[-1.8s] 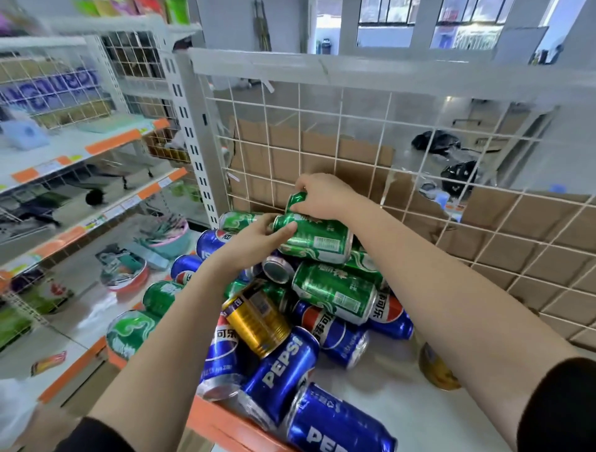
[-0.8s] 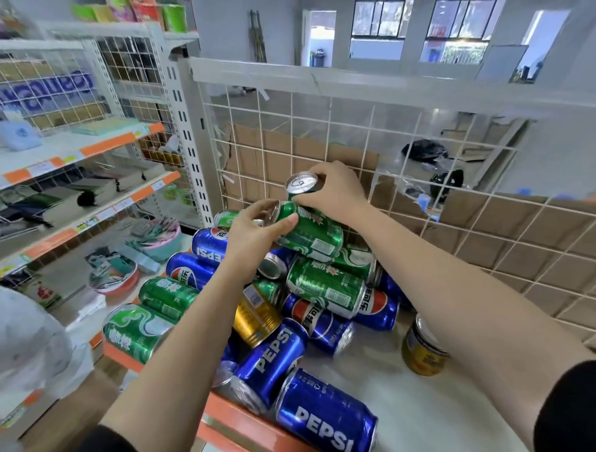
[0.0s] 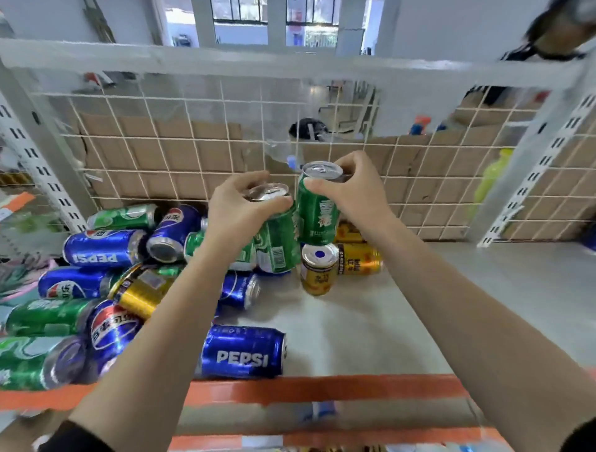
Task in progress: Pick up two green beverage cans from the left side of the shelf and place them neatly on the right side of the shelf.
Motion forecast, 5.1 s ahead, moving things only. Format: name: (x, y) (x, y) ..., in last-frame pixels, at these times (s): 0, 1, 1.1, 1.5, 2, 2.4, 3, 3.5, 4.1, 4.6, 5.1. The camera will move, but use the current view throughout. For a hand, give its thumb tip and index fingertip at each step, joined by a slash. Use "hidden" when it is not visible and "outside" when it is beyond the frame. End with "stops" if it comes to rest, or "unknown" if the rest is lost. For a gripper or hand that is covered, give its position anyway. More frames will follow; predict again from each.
green Sprite can: (274, 231) outside outside outside outside outside outside outside outside stops
green Sprite can: (319, 205) outside outside outside outside outside outside outside outside stops
left hand: (294, 198)/(276, 173) outside outside outside outside outside outside outside outside outside outside
right hand: (304, 180)/(330, 168) outside outside outside outside outside outside outside outside outside outside

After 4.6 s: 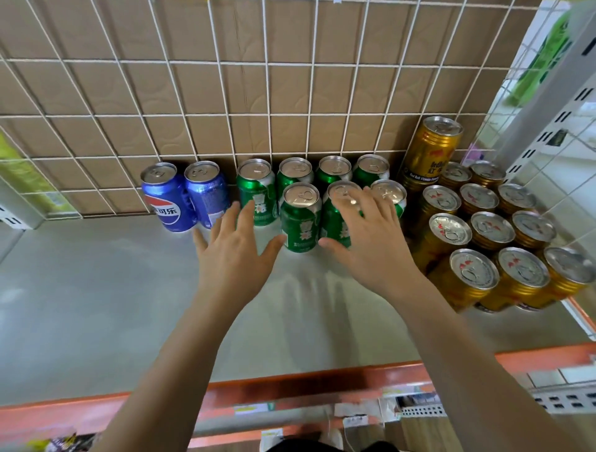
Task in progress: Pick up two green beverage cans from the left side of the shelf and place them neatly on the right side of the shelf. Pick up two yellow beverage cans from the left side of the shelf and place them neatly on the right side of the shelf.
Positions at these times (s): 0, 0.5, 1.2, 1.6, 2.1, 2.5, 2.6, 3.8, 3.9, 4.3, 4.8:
left hand: (281, 230)/(248, 197) (118, 363)/(79, 350) outside unknown
right hand: (320, 235)/(334, 192) (269, 324)/(273, 284) outside outside outside outside outside outside outside outside outside

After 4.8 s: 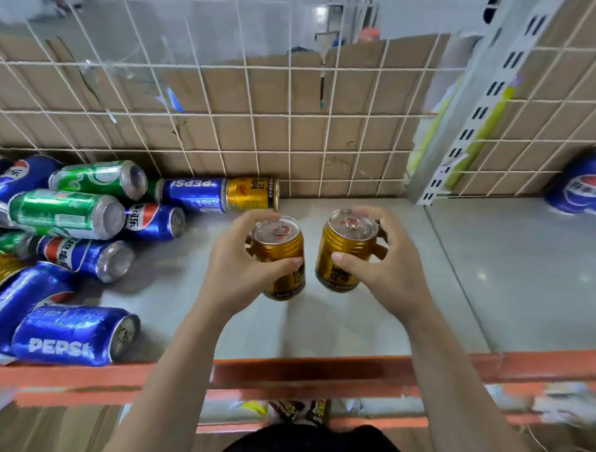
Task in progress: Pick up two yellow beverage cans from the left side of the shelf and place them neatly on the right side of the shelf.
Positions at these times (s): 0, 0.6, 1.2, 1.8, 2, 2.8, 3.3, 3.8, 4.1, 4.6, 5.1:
gold Red Bull can: (278, 258) (507, 350) outside outside outside outside outside outside outside outside outside
gold Red Bull can: (346, 250) outside outside outside outside outside outside outside outside outside outside
left hand: (297, 261)/(285, 221) (541, 387)/(561, 334) outside outside outside outside outside outside outside outside outside
right hand: (333, 259)/(347, 214) outside outside outside outside outside outside outside outside outside outside

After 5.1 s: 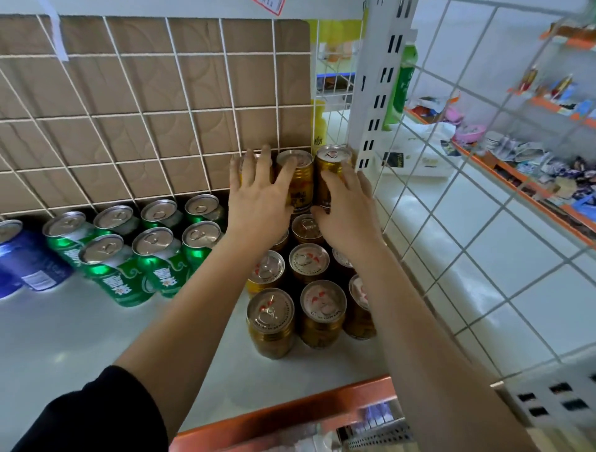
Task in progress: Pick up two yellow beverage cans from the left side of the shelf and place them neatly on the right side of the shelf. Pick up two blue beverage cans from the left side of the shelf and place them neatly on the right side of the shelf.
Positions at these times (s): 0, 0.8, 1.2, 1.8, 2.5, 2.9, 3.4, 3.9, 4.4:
left hand: (289, 203)/(290, 154) outside unknown
right hand: (313, 205)/(323, 167) outside outside outside unknown

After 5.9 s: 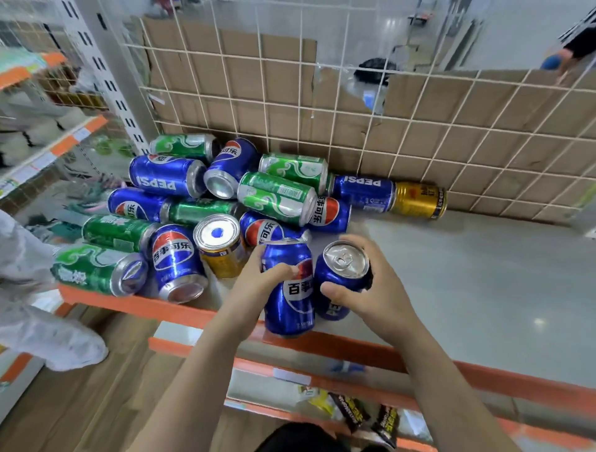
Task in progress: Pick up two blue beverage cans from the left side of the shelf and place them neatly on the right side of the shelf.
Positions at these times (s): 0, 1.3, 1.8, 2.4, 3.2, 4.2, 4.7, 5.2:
blue Pepsi can: (288, 286) outside outside outside outside outside outside outside
blue Pepsi can: (339, 279) outside outside outside outside outside outside outside
left hand: (302, 274)/(294, 247) outside outside outside outside outside outside outside
right hand: (317, 289)/(335, 243) outside outside outside outside outside outside outside

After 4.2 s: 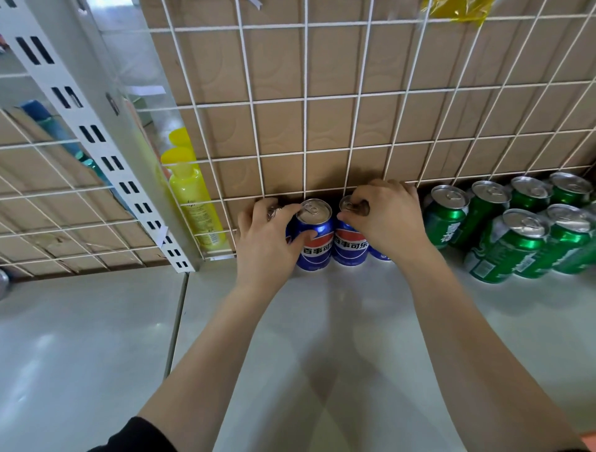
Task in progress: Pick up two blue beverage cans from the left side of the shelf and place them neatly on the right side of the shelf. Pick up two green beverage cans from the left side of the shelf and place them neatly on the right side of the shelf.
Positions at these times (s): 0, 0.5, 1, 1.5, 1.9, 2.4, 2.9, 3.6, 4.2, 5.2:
blue Pepsi can: (273, 224) (275, 221) (265, 238) (265, 238) (265, 238) (265, 238) (265, 238) hidden hidden hidden
blue Pepsi can: (380, 250) (392, 227) (392, 229) (393, 229) (393, 229) (392, 224) (392, 224) hidden hidden hidden
left hand: (308, 232)/(297, 203) (311, 231)/(299, 204) (340, 227)/(332, 206) (348, 226)/(345, 214) (346, 225)/(344, 212) (338, 257)/(327, 208) (151, 429)/(115, 380) outside outside outside
right hand: (340, 209)/(353, 204) (402, 194)/(384, 189) (376, 208)/(392, 197) (392, 213)/(389, 191) (395, 217)/(392, 201) (380, 249)/(382, 215) (229, 394)/(239, 337) outside outside outside

